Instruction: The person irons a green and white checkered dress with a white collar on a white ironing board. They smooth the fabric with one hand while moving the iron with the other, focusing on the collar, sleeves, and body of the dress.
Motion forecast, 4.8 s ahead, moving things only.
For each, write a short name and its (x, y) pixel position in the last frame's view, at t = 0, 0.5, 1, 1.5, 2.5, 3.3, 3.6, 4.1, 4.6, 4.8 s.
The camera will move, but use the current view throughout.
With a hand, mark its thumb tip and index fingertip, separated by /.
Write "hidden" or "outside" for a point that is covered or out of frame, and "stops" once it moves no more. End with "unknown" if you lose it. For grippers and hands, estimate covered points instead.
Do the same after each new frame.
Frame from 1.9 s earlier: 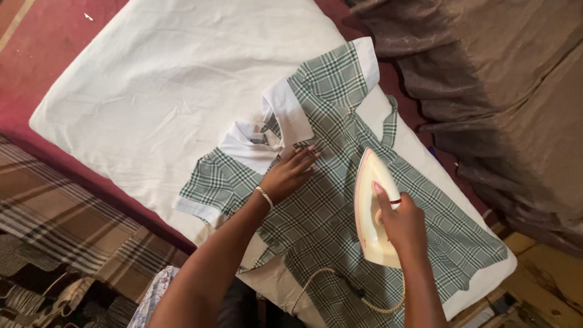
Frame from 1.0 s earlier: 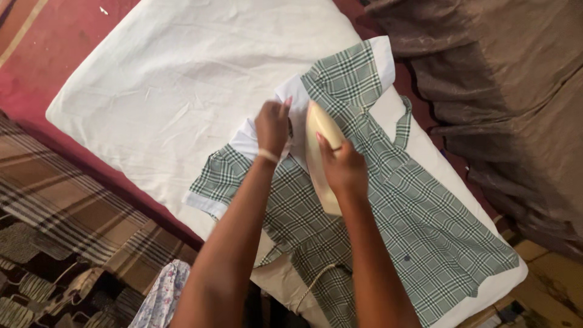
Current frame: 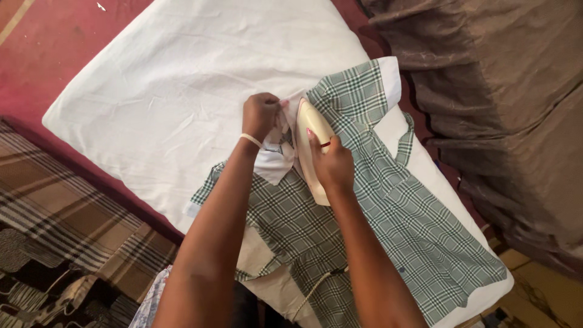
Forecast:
cream electric iron: (316, 151) (313, 148) (312, 150) (306, 139) (305, 138) (333, 220) (333, 238) (334, 268) (351, 259) (352, 258)
left hand: (287, 101)/(280, 107) (282, 96)/(278, 103) (283, 97)/(278, 101) (271, 91)/(269, 93) (277, 137)/(274, 134) (288, 168)/(284, 159) (287, 167)/(284, 156) (286, 203)/(296, 189) (301, 187)/(319, 172) (309, 204)/(321, 184)
right hand: (308, 134)/(326, 147) (305, 131)/(323, 144) (304, 132)/(322, 142) (298, 121)/(315, 130) (297, 113)/(316, 124) (327, 215)/(341, 212) (316, 237)/(334, 224) (326, 261)/(341, 256) (351, 245)/(355, 259) (354, 243)/(357, 260)

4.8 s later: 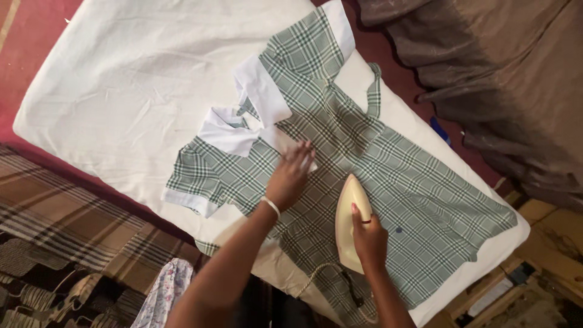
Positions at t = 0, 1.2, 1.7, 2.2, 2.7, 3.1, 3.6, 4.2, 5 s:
cream electric iron: (354, 223) (340, 189) (352, 188) (347, 188) (344, 173) (354, 149) (350, 144) (346, 143) (340, 121)
green checkered dress with white collar: (339, 169) (339, 169) (342, 162) (334, 166) (331, 169) (346, 169) (350, 164) (345, 165) (342, 155)
left hand: (303, 174)/(312, 152) (271, 139)/(266, 113) (335, 88)/(338, 79) (339, 90)/(333, 82) (352, 90)/(354, 85) (319, 26)/outside outside/(294, 3) (304, 88)/(300, 66) (287, 45)/(276, 44)
right hand: (354, 208)/(361, 225) (332, 178)/(347, 188) (341, 177)/(355, 187) (332, 175)/(348, 180) (327, 159)/(345, 166) (339, 132)/(353, 142) (339, 122)/(355, 133) (333, 129)/(348, 128) (323, 114)/(346, 113)

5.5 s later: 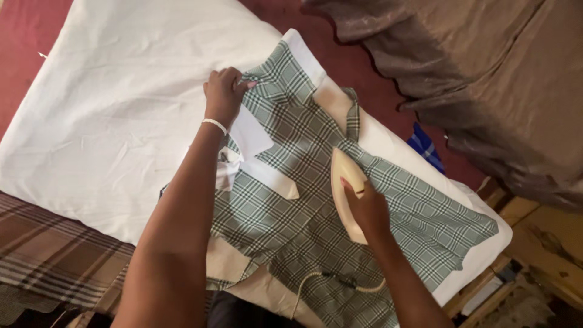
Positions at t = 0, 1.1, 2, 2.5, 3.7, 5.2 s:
cream electric iron: (351, 194) (351, 200) (350, 239) (377, 264) (392, 251) (392, 251)
green checkered dress with white collar: (328, 190) (315, 198) stops
left hand: (255, 82)/(242, 81) (295, 126)/(291, 100) (291, 126)/(288, 103) (330, 179)/(335, 159) (321, 184)/(319, 164) (460, 290)/(450, 260)
right hand: (343, 187)/(358, 189) (340, 185)/(352, 191) (358, 223)/(357, 235) (374, 249)/(369, 269) (405, 272)/(400, 268) (392, 327)/(391, 327)

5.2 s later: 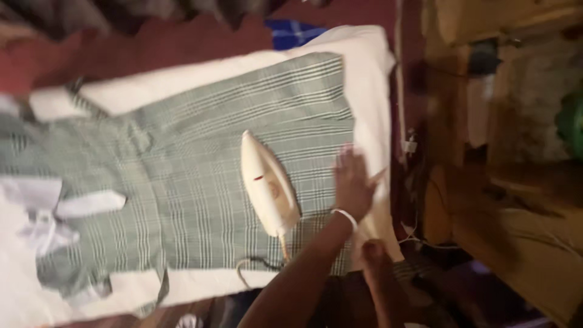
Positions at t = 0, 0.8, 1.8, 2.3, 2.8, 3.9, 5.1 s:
cream electric iron: (269, 185) (318, 126) (310, 140) (295, 129) (337, 104) (228, 207) (71, 273)
green checkered dress with white collar: (169, 187) (169, 187) (157, 209) (154, 201) (154, 201) (154, 201) (90, 244)
left hand: (381, 175)/(359, 147) (225, 122)/(206, 99) (298, 78)/(299, 72) (258, 117)/(249, 91) (261, 119)/(247, 93) (174, 211)/(147, 203) (80, 274)/(95, 272)
right hand: (353, 241)/(359, 237) (324, 116)/(336, 116) (307, 139)/(329, 142) (289, 131)/(310, 124) (345, 86)/(364, 99) (235, 205)/(255, 193) (76, 268)/(90, 243)

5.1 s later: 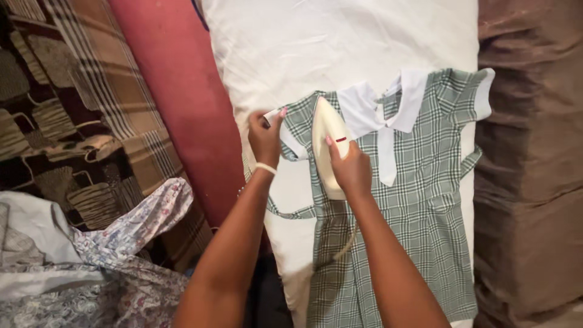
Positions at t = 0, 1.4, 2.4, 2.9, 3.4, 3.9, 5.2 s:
cream electric iron: (332, 148) (320, 141) (322, 154) (296, 149) (290, 145) (279, 113) (311, 123)
left hand: (282, 114)/(269, 119) (302, 158)/(296, 160) (281, 117)/(275, 127) (238, 121)/(240, 128) (243, 153)/(241, 152) (246, 151)/(253, 149) (247, 151)/(255, 157)
right hand: (326, 144)/(342, 154) (317, 141)/(328, 135) (316, 153)/(335, 155) (288, 142)/(309, 148) (284, 140)/(305, 151) (274, 115)/(295, 125) (308, 120)/(326, 133)

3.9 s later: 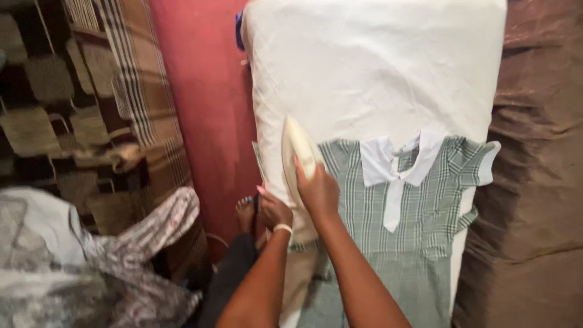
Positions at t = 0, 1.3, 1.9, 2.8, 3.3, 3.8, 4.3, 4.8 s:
cream electric iron: (302, 162) (327, 173) (333, 164) (349, 221) (339, 188) (333, 178) (328, 176) (353, 234)
left hand: (260, 185)/(264, 181) (259, 183)/(263, 187) (261, 174)/(246, 174) (298, 159)/(303, 137) (296, 155)/(297, 134) (288, 140)/(285, 125) (302, 147)/(300, 128) (316, 157)/(318, 135)
right hand: (297, 164)/(313, 174) (326, 171)/(338, 184) (329, 160)/(342, 170) (344, 225)/(355, 230) (334, 191)/(346, 192) (328, 182)/(339, 184) (324, 178)/(334, 185) (351, 238)/(358, 243)

